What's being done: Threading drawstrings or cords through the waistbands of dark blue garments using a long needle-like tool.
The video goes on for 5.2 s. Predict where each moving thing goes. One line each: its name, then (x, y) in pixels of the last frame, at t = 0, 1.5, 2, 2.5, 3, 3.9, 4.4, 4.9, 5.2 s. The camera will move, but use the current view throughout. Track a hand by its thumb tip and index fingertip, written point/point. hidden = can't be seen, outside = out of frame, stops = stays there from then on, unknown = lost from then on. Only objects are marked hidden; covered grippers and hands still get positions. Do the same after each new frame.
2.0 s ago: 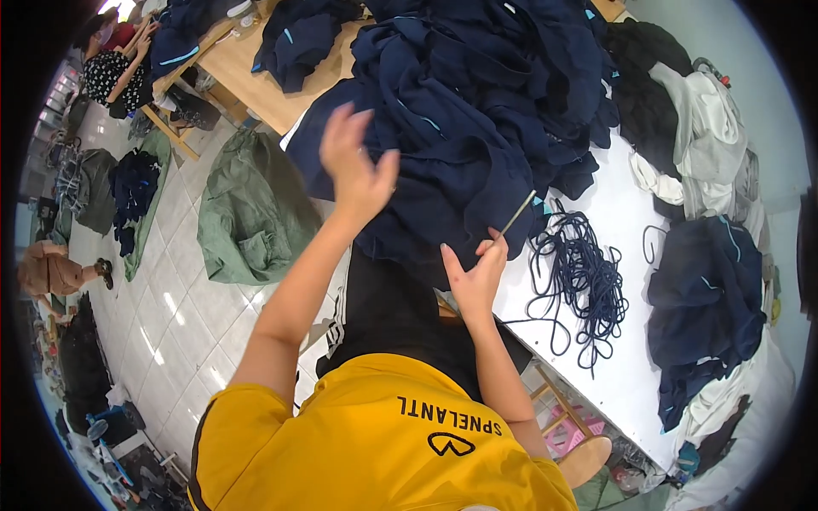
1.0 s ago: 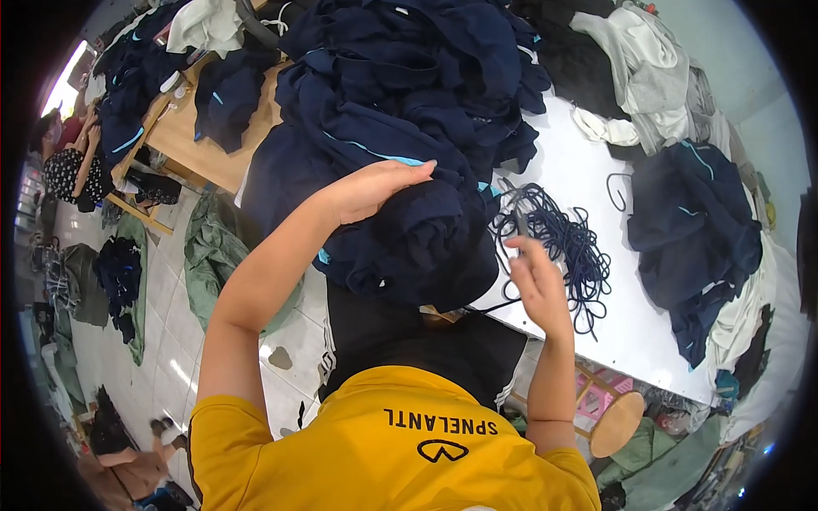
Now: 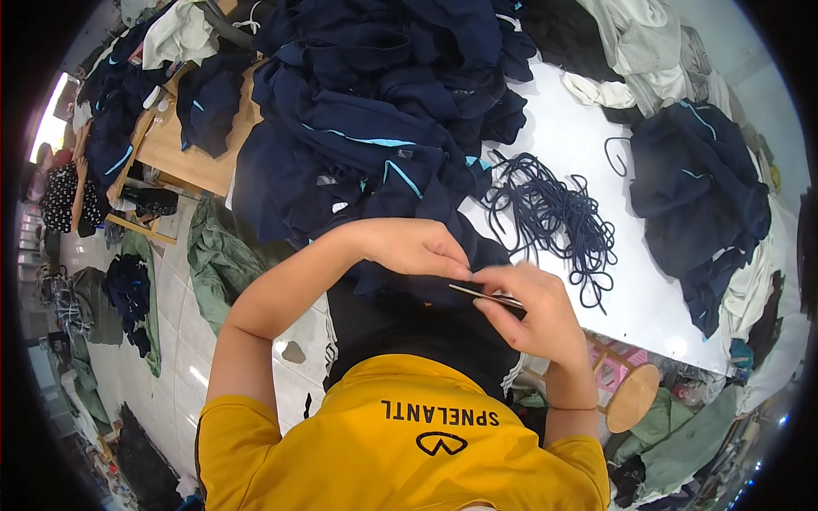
navy blue pants: (422, 230) (426, 242) (450, 244) (449, 253) (461, 232) (458, 240) (479, 231) (453, 231) (442, 231)
long metal threading needle: (486, 296) (478, 286) (485, 242) (453, 218) hidden hidden hidden hidden hidden
navy drawstring: hidden (554, 285) (481, 271) (476, 255) (504, 222) (407, 239) hidden hidden hidden
left hand: (463, 280)/(459, 282) (439, 310)/(425, 298) (419, 242)/(425, 228) (388, 225)/(389, 211) (417, 184)/(414, 168) (488, 310)/(468, 302) (466, 221)/(463, 210) (422, 176)/(416, 169) (367, 160)/(367, 148)
right hand: (485, 307)/(481, 281) (479, 286)/(498, 288) (527, 237)/(500, 216) (532, 244)/(521, 239) (561, 237)/(575, 214) (469, 290)/(480, 211) (499, 225)/(552, 192) (530, 218)/(523, 222) (525, 241)/(520, 237)

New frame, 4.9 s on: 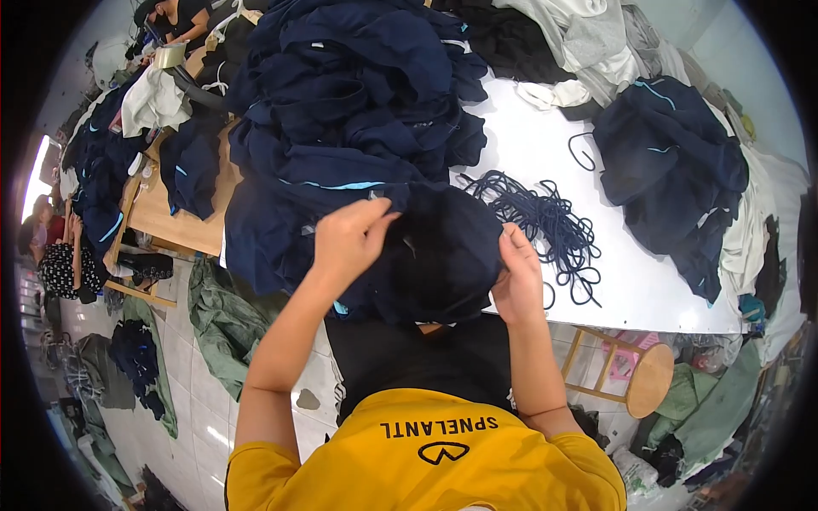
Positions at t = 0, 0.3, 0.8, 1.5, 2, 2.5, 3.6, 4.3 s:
navy blue pants: (428, 258) (418, 260) (412, 262) (347, 168) (492, 298) (492, 315) (501, 313) (479, 318)
left hand: (392, 213)/(385, 208) (341, 207)/(338, 196) (351, 214)/(348, 204) (280, 66)/(292, 48) (477, 285)/(464, 273) (498, 312)/(488, 301) (479, 308)/(476, 302) (461, 323)/(456, 312)
right hand: (498, 232)/(492, 237) (496, 254)/(490, 252) (468, 283)/(461, 275) (448, 307)/(531, 218) (566, 279)/(565, 274) (515, 309)/(535, 271) (570, 282)/(579, 259) (521, 317)/(516, 282)

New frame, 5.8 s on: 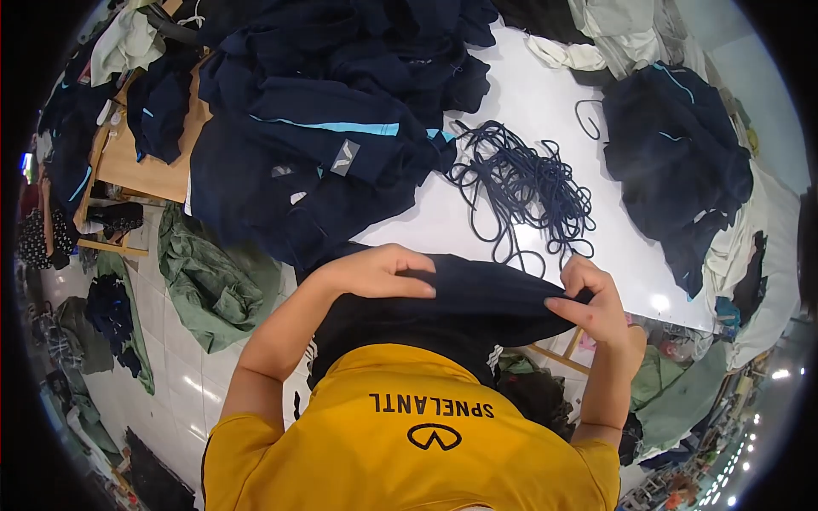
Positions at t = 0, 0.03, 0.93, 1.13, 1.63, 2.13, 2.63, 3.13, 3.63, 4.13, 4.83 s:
navy blue pants: (473, 300) (472, 301) (449, 300) (452, 298) (449, 300) (507, 317) (500, 320) (505, 330) (494, 327) (471, 313) (496, 325)
left hand: (431, 299)/(434, 293) (430, 304)/(432, 295) (428, 321)/(425, 303) (428, 332)/(427, 312) (409, 282)/(424, 273) (560, 249)/(583, 253) (463, 332)/(467, 323) (488, 352)/(462, 327) (514, 351)/(503, 337) (452, 278)/(448, 268) (462, 340)/(462, 334)
right hand: (545, 303)/(566, 295) (546, 302)/(571, 297) (491, 344)/(483, 296) (494, 336)/(497, 319) (469, 314)/(492, 250) (573, 326)/(599, 272) (584, 341)/(593, 348) (516, 379)/(526, 282) (528, 321)/(534, 314) (542, 354)/(555, 299) (551, 342)/(563, 339)

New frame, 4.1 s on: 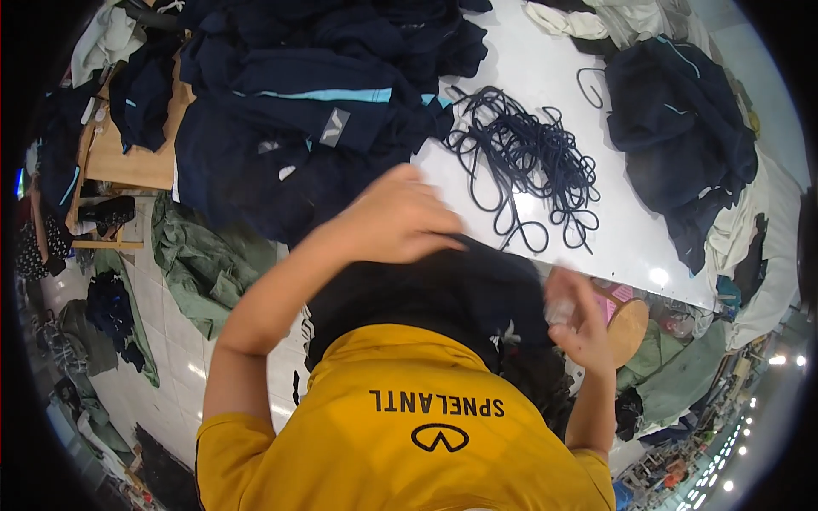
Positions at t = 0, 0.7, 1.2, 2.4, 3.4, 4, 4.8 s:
navy blue pants: (473, 287) (499, 300) (473, 293) (490, 293) (375, 139) (342, 136) (342, 163)
long metal threading needle: hidden hidden hidden hidden hidden (104, 134) (164, 136)
navy drawstring: hidden hidden hidden hidden hidden (172, 111) (334, 121)
left hand: (452, 251)/(447, 239) (464, 316)/(463, 309) (495, 318)/(499, 304) (457, 268)/(464, 270) (194, 11)/outside (47, 174)/(53, 155) (87, 171)/(96, 156)
right hand: (547, 331)/(560, 272) (556, 317)/(569, 315) (489, 331)/(487, 257) (538, 288)/(553, 289) (453, 241)/(686, 9) (579, 145)/(606, 111) (467, 135)/(469, 117)

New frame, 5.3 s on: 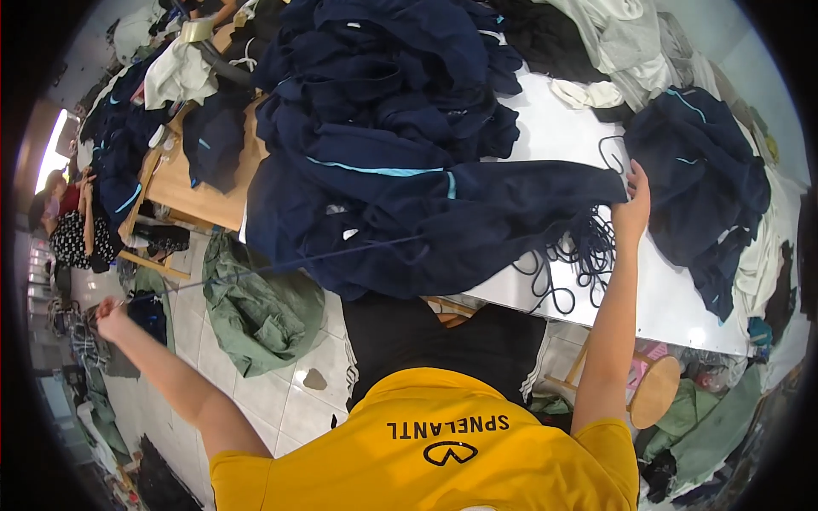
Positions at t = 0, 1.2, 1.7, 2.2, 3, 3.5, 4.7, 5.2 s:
navy blue pants: (435, 230) (449, 241) (476, 242) (470, 192) (673, 63) (702, 172) stops
long metal threading needle: (143, 298) (388, 150) hidden hidden (307, 238) (374, 245) (430, 256) (388, 221)
navy drawstring: (307, 259) (478, 172) hidden hidden hidden hidden hidden hidden
navy drawstring: hidden hidden hidden hidden hidden (571, 212) (483, 264) (475, 244)
left hand: (105, 290)/(107, 294) (332, 119)/(325, 106) (467, 201)/(449, 157) (322, 121)/(324, 99) (304, 200)/(308, 172) (381, 225)/(388, 218) (429, 230)/(447, 235) (323, 189)/(330, 185)
right hand: (614, 186)/(632, 164) (456, 193)/(445, 167) (520, 169)/(515, 123) (624, 176)/(651, 152) (738, 102)/(764, 109) (571, 207)/(577, 198) (452, 272)/(449, 263) (470, 250)/(466, 252)

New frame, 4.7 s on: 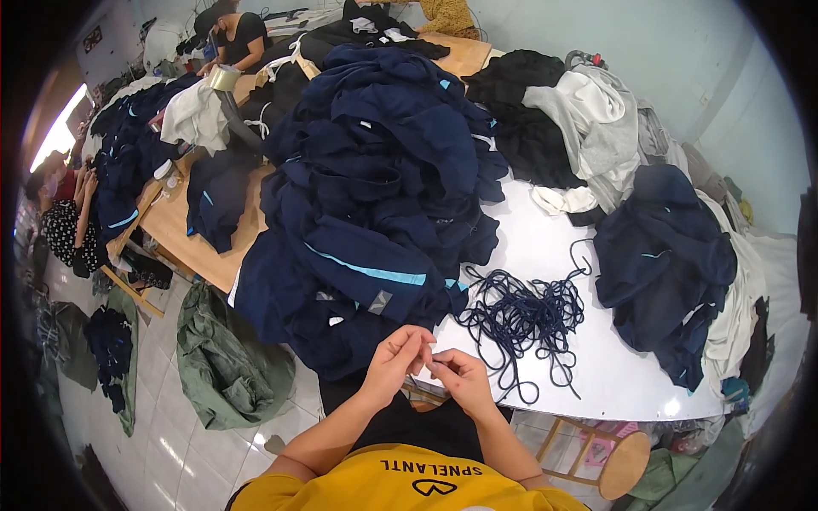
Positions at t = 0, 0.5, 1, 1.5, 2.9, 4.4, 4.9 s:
long metal threading needle: (412, 354) (376, 319) (382, 327) (382, 334) (477, 342) hidden (459, 351)
navy drawstring: (458, 363) (453, 346) (449, 350) (446, 351) (474, 311) (499, 390) (492, 387)
navy blue pants: (335, 307) (335, 307) (335, 307) (335, 307) (337, 311) (411, 343) (407, 363)
left hand: (413, 332)/(427, 337) (319, 281)/(328, 280) (332, 287)/(339, 285) (335, 292)/(343, 291) (363, 351)/(369, 334) (307, 258)/(405, 287) (426, 316)/(437, 311)
right hand: (428, 368)/(426, 360) (448, 351)/(443, 352) (441, 353)/(439, 352) (445, 349)/(433, 360) (456, 374)/(468, 340) (506, 321)/(502, 300) (496, 359)/(489, 354)

